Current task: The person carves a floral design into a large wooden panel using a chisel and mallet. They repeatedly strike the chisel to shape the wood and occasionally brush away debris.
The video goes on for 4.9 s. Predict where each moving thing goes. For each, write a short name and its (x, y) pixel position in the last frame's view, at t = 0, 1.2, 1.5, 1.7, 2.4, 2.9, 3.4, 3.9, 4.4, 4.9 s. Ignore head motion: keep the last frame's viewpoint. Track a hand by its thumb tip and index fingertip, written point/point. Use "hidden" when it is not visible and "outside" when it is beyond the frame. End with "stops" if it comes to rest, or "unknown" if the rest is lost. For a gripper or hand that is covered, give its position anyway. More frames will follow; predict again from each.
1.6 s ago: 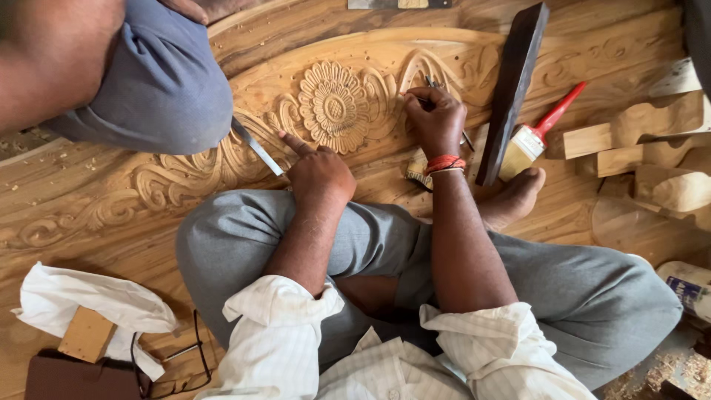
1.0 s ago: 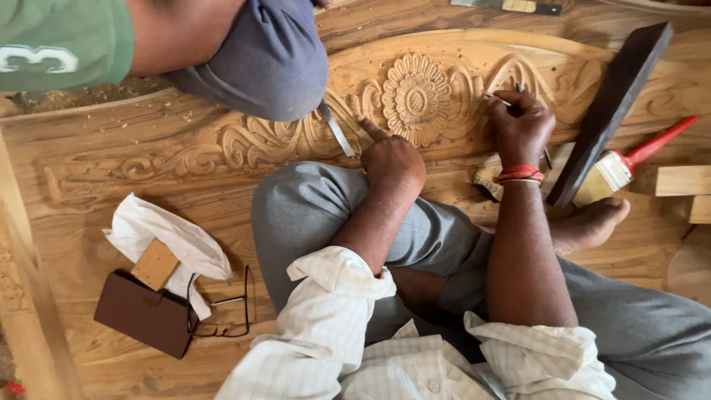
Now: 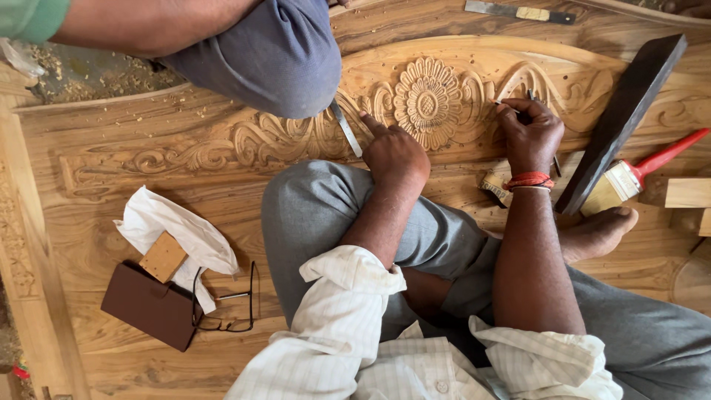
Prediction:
small thin wooden stick: (504, 104) (516, 103) (514, 101) (513, 99) (515, 97) (517, 102) stops
left hand: (411, 144)/(383, 124) (453, 179)/(441, 183) (455, 187)/(443, 189) (456, 187)/(445, 189) (457, 189)/(449, 188) stops
right hand: (503, 106)/(505, 101) (514, 104)/(518, 100) (513, 102)/(516, 98) (512, 100)/(516, 98) (514, 99)/(518, 94) (515, 102)/(517, 100) (514, 104)/(515, 99) (519, 101)/(521, 97) (518, 106)/(518, 104) (517, 107)/(518, 101)

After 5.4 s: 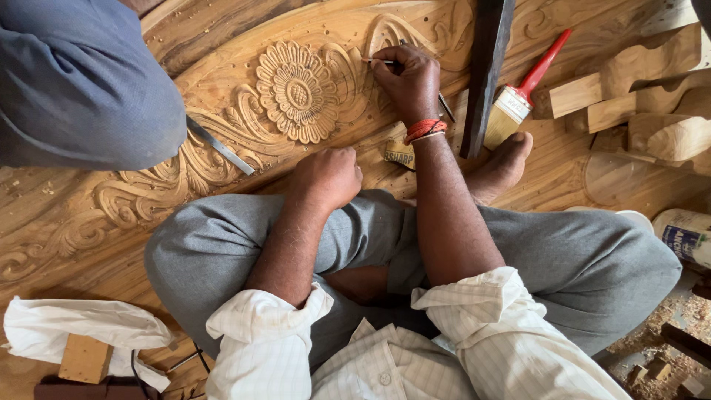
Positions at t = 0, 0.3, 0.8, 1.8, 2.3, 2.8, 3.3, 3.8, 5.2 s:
small thin wooden stick: (378, 60) (386, 58) (364, 60) (360, 55) (358, 54) (359, 53) (357, 52) (365, 61) (369, 66)
right hand: (378, 61)/(377, 57) (384, 57)/(383, 53) (365, 61)/(365, 57) (366, 57)/(364, 51) (363, 56)/(361, 52) (362, 56)/(361, 49) (361, 54)/(358, 47) (373, 62)/(371, 57) (377, 66)/(373, 61)

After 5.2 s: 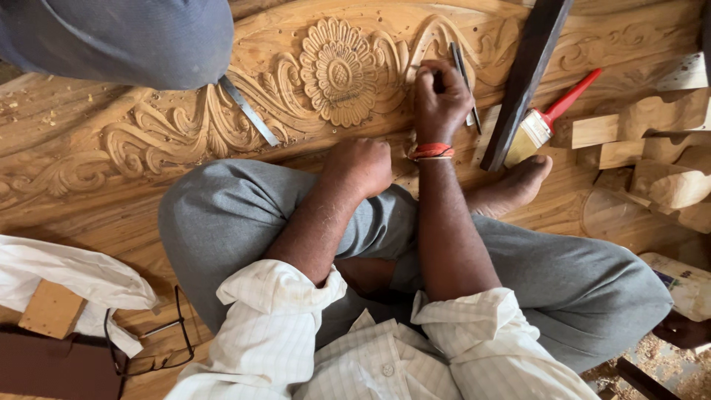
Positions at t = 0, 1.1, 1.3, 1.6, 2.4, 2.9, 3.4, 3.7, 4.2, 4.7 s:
thin dark carving chisel: (470, 91) (470, 91) (470, 91) (470, 91) (470, 91) (470, 91) (470, 91) (470, 91) (470, 91) (461, 104)
small thin wooden stick: (420, 67) (411, 67) (409, 67) (409, 66) (413, 63) (431, 54) hidden hidden hidden hidden
left hand: (379, 165)/(377, 165) (380, 166)/(379, 168) (378, 167)/(376, 169) (378, 167)/(378, 170) (377, 163)/(376, 164) (377, 164)/(375, 165) (386, 170)/(380, 169) (413, 197)/(408, 189) (441, 215)/(433, 206) (437, 211)/(430, 199)
right hand: (428, 68)/(425, 63) (419, 70)/(418, 63) (418, 70)/(414, 65) (419, 69)/(416, 65) (418, 67)/(419, 61) (444, 59)/(442, 51) (459, 156)/(460, 157) (527, 115)/(524, 111) (480, 118)/(480, 116) (480, 131)/(480, 113)

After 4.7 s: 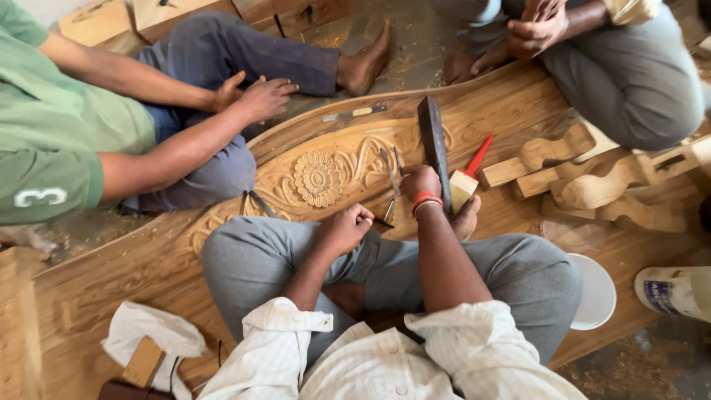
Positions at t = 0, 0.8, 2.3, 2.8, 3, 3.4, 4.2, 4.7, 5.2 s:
dark wooden block mallet: (434, 153) (439, 154) (425, 157) (393, 219) (393, 219) (395, 216) (405, 199) (397, 203) (379, 210)
thin dark carving chisel: (400, 170) (351, 197) (355, 171) (359, 170) (359, 169) (360, 167) (358, 168) (358, 169) (352, 167)
left hand: (369, 222)/(367, 219) (348, 187)/(357, 172) (352, 170)/(352, 165) (359, 166)/(362, 159) (358, 165)/(361, 158) (359, 163)/(361, 156) (354, 165)/(363, 159) (356, 165)/(361, 160) (352, 160)/(358, 156)
right hand: (407, 178)/(405, 169) (431, 170)/(441, 154) (425, 167)/(436, 145) (401, 185)/(398, 172) (405, 190)/(398, 170) (409, 198)/(400, 170) (415, 180)/(409, 164) (409, 181)/(404, 165) (398, 192)/(396, 168)

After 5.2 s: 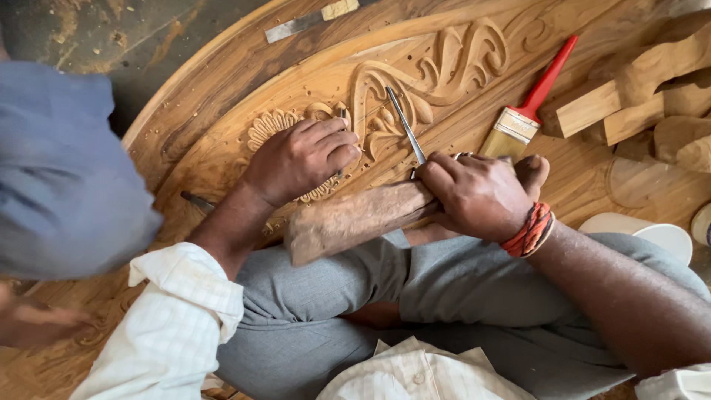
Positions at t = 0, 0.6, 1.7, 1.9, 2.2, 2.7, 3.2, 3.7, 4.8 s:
dark wooden block mallet: (394, 209) (375, 201) (381, 186) (380, 189) (387, 217) (402, 243) (406, 233) (406, 229) (426, 208)
thin dark carving chisel: (341, 143) (349, 136) (345, 124) (342, 123) (342, 127) (356, 166) stops
left hand: (344, 150)/(354, 145) (345, 149)/(350, 140) (348, 145)/(354, 129) (348, 151)/(356, 130) (334, 126)/(363, 127) (356, 179)/(367, 171) (356, 175)/(362, 164) stops
right hand: (430, 208)/(424, 173) (417, 220)/(427, 182) (416, 212)/(433, 180) (412, 213)/(430, 183) (420, 223)/(427, 195) (419, 226)/(412, 213) (428, 224)/(414, 203) (430, 221)/(410, 199) (421, 238)/(443, 183)

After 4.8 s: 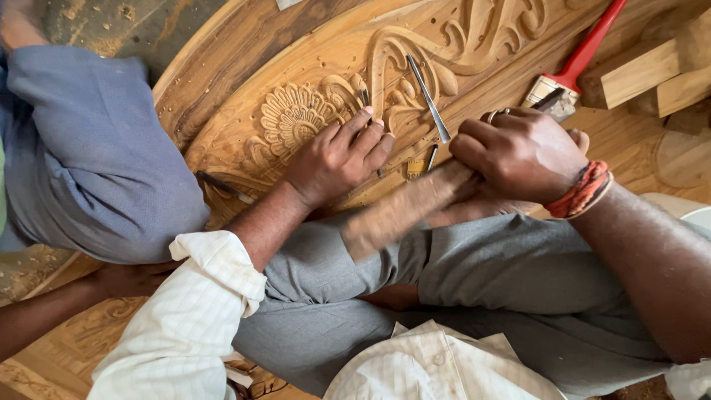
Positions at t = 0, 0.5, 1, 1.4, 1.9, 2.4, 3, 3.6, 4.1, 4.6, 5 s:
dark wooden block mallet: (453, 180) (432, 194) (423, 199) (413, 171) (410, 155) (421, 221) (434, 212) (450, 185) (455, 174) (447, 178) (432, 206)
thin dark carving chisel: (372, 131) (370, 132) (367, 129) (370, 108) (368, 89) (365, 136) (375, 147) (376, 146) (377, 146) (370, 143) (366, 145)
left hand: (375, 141)/(384, 131) (365, 136)/(382, 131) (361, 136)/(379, 133) (362, 143)/(369, 124) (369, 126)/(372, 103) (372, 133)/(386, 121) (379, 155)/(387, 141) (378, 150)/(387, 139) (379, 148)/(388, 137) (373, 150)/(386, 142) (361, 146)/(381, 145)
right hand: (448, 213)/(474, 152) (462, 187)/(453, 158) (456, 199)/(457, 169) (444, 198)/(462, 165) (441, 195)/(465, 161) (454, 222)/(445, 191) (452, 204)/(448, 190) (448, 212)/(468, 158) (443, 222)/(475, 159) (449, 187)/(462, 157) (434, 210)/(448, 170)

